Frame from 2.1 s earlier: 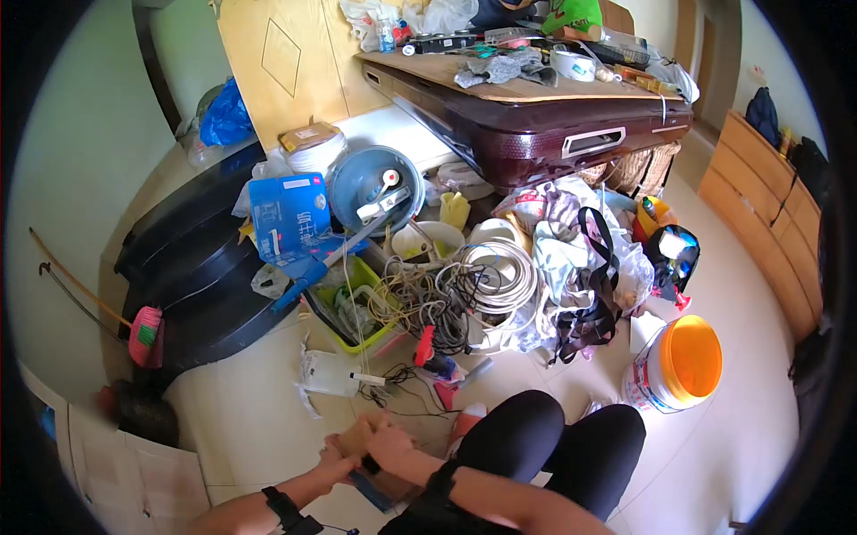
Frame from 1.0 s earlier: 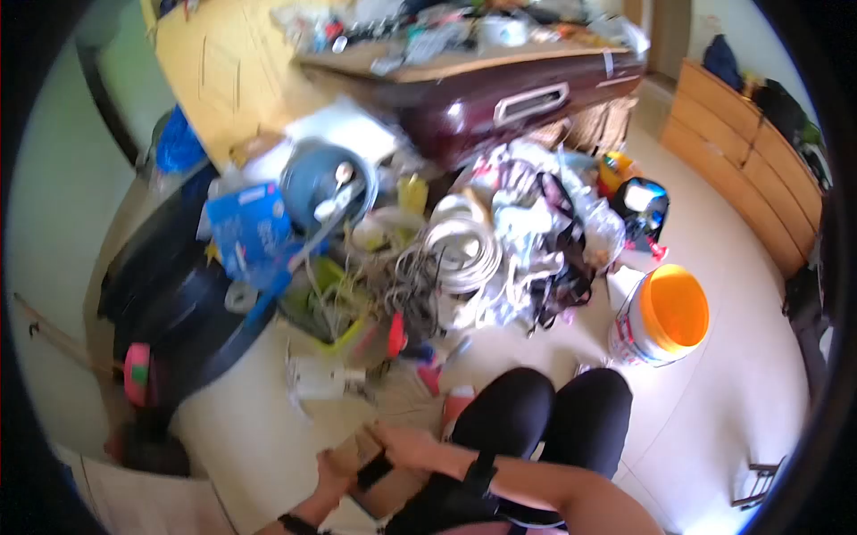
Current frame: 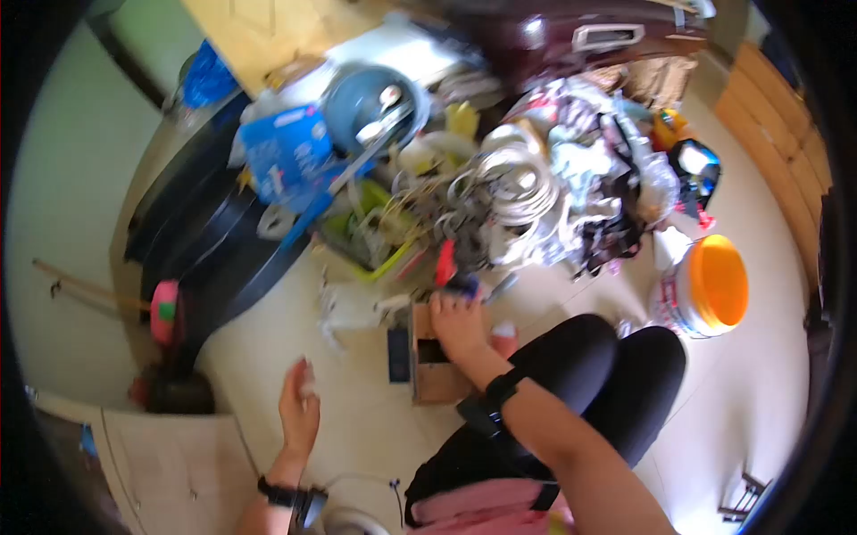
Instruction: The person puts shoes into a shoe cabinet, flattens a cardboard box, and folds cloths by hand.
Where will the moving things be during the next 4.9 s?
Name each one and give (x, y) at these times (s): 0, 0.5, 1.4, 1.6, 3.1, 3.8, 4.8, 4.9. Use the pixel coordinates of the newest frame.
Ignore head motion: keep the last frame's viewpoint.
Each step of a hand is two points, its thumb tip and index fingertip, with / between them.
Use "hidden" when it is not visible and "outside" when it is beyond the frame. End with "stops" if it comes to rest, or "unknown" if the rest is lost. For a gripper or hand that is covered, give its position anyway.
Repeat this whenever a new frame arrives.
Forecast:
brown and blue cardboard milk box: (437, 356) (432, 384) (431, 411) (437, 402) (360, 343) (334, 296) (424, 280) (424, 280)
left hand: (316, 391)/(304, 357) (418, 420)/(415, 399) (347, 466)/(320, 377) (378, 434)/(360, 370) (286, 363)/(294, 359) (308, 380)/(301, 371) (538, 208)/(544, 186) (551, 205)/(558, 183)
right hand: (446, 314)/(442, 290) (448, 345)/(452, 337) (464, 363)/(481, 354) (470, 353)/(487, 346) (421, 335)/(413, 299) (447, 291)/(440, 257) (592, 199)/(602, 177) (580, 193)/(595, 162)

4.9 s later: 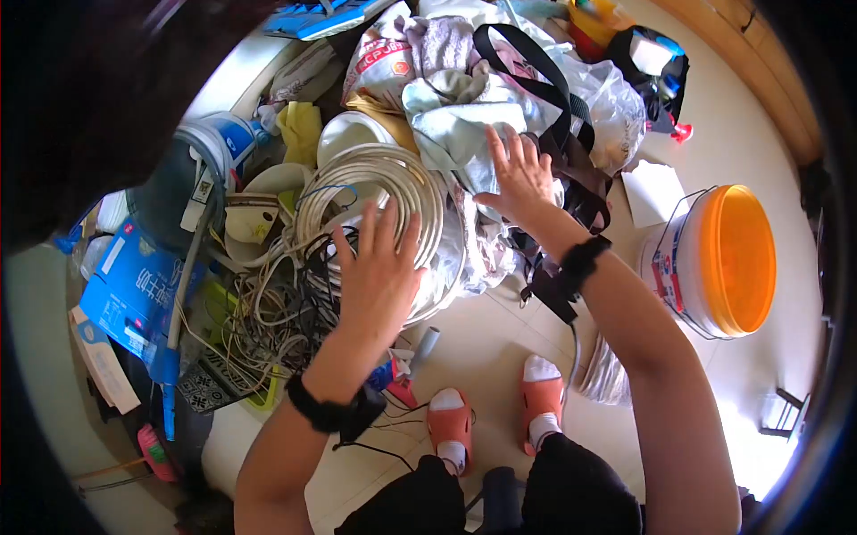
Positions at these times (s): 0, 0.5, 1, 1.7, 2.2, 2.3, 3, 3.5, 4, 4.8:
small pale blue cloth: (458, 131) (476, 136) (585, 434) (548, 397) (532, 346) (531, 342) (540, 348) (554, 351) (538, 380) (531, 365)
left hand: (424, 272)/(422, 224) (497, 270)/(488, 203) (539, 428)/(554, 385) (503, 378)/(521, 361) (464, 356)/(478, 331) (453, 335)/(473, 327) (456, 343)/(462, 326) (486, 354)/(487, 332) (477, 404)/(480, 388) (444, 336)/(454, 335)
right hand: (486, 192)/(496, 125) (514, 213)/(505, 185) (607, 453)/(588, 406) (619, 337)/(600, 306) (584, 365)/(573, 341) (585, 370)/(573, 350) (626, 350)/(627, 340) (637, 364)/(633, 357) (601, 407)/(602, 402) (618, 350)/(617, 350)

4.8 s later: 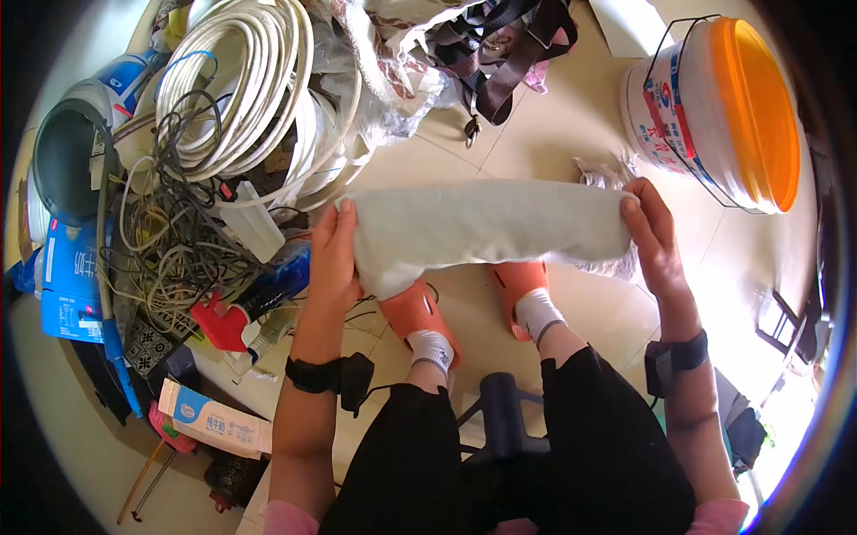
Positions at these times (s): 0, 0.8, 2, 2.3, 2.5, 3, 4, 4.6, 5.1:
small pale blue cloth: (489, 225) (461, 154) hidden hidden hidden (479, 337) stops
brown striped towel: (395, 47) (395, 47) (472, 165) (476, 173) (472, 163) hidden hidden hidden outside
left hand: (346, 199)/(367, 196) (396, 187)/(425, 178) (464, 162)/(462, 165) (456, 149)/(499, 161) (447, 164)/(495, 163) (172, 437)/(342, 459) unknown
right hand: (624, 200)/(620, 200) (440, 205)/(423, 183) (458, 433)/(435, 433) (485, 354)/(475, 338) (540, 233)/(551, 209) unknown

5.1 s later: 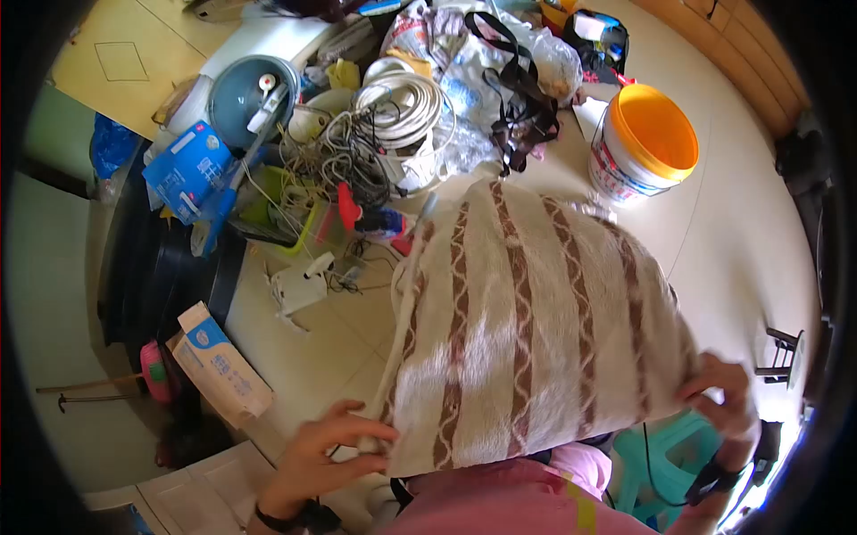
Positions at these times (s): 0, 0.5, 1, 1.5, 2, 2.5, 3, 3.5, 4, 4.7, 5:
brown striped towel: (529, 334) (516, 348) (499, 337) (488, 319) (508, 319) (475, 232) (525, 319) (531, 318) (461, 304) (442, 345) (451, 341)
left hand: (384, 450)/(384, 414) (384, 301)/(386, 286) (410, 290)/(398, 279) (366, 313)/(358, 284) (385, 317)/(408, 313) (263, 225)/(278, 185) (418, 370)/(382, 332) (511, 381)/(513, 339) (505, 430)/(517, 399) (421, 429)/(392, 388) (435, 384)/(410, 352)
right hand: (693, 393)/(688, 386) (646, 302)/(643, 286) (585, 440)/(578, 380) (586, 323)/(565, 260) (628, 277)/(631, 256) (740, 159)/(710, 133) (650, 321)/(656, 305) (677, 332)/(662, 303) (402, 404)/(397, 384) (505, 454)/(484, 452) (524, 414)/(521, 363)

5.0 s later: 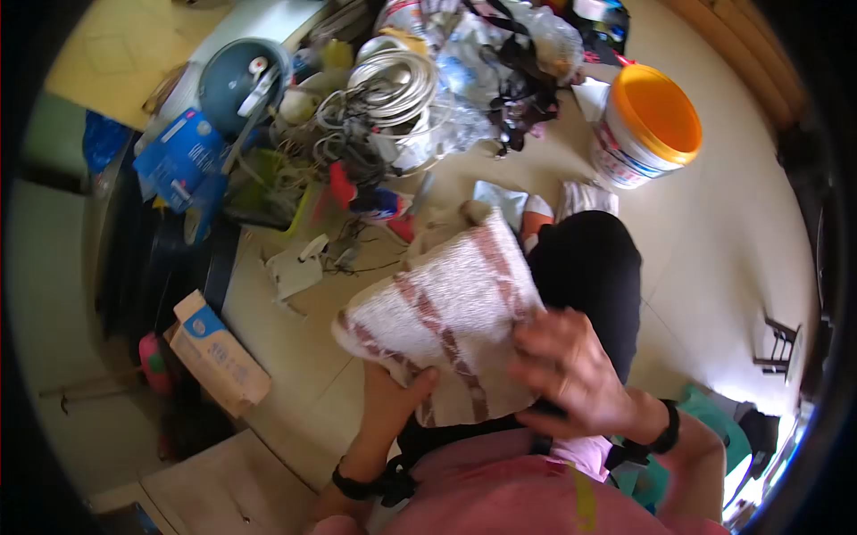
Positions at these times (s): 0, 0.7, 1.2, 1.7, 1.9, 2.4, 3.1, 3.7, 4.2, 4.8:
brown striped towel: (449, 321) (619, 168) (597, 220) stops
dark strap harness: (520, 83) (520, 83) (520, 83) (520, 83) (520, 83) (530, 57) (610, 8) (590, 79) stops
white towel with blue cartoon print: (466, 67) (466, 67) (466, 67) (466, 67) (466, 67) (466, 67) (466, 67) (470, 61) (506, 162) (475, 170)
left hand: (433, 367)/(407, 333) (471, 92)/(459, 82) (454, 145)/(453, 140) (492, 199)/(503, 185) (485, 208)/(493, 199) (477, 174)/(481, 158) (446, 168)/(451, 151) (470, 162)/(475, 146) (474, 132)/(495, 140) (446, 144)/(460, 142)
right hand: (525, 398)/(523, 345) (645, 169)/(637, 156) (608, 204)/(622, 188) (579, 191)/(579, 169) (536, 96)/(546, 67) (543, 48)/(542, 46) outside (491, 44)/(486, 28) (533, 185)/(523, 178) (548, 203)/(545, 199)

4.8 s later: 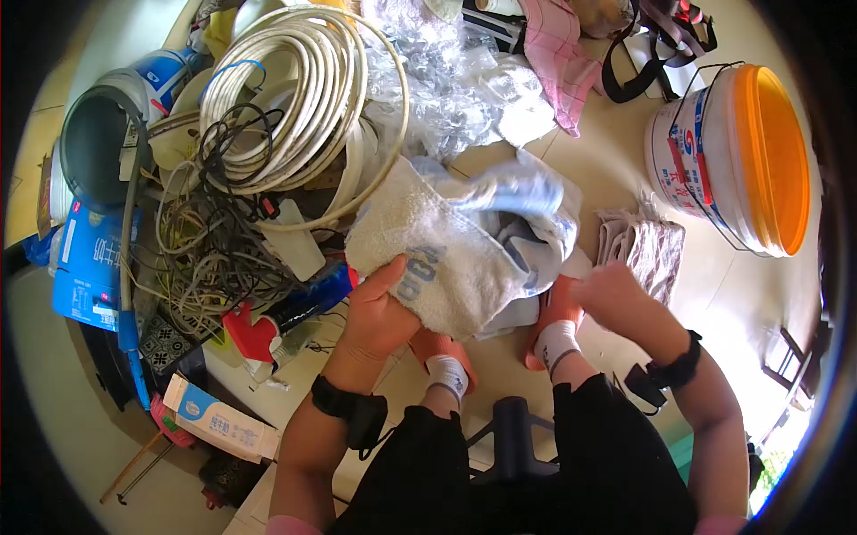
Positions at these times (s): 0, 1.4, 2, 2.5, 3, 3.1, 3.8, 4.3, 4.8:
white towel with blue cartoon print: (462, 247) hidden hidden outside outside outside outside hidden outside

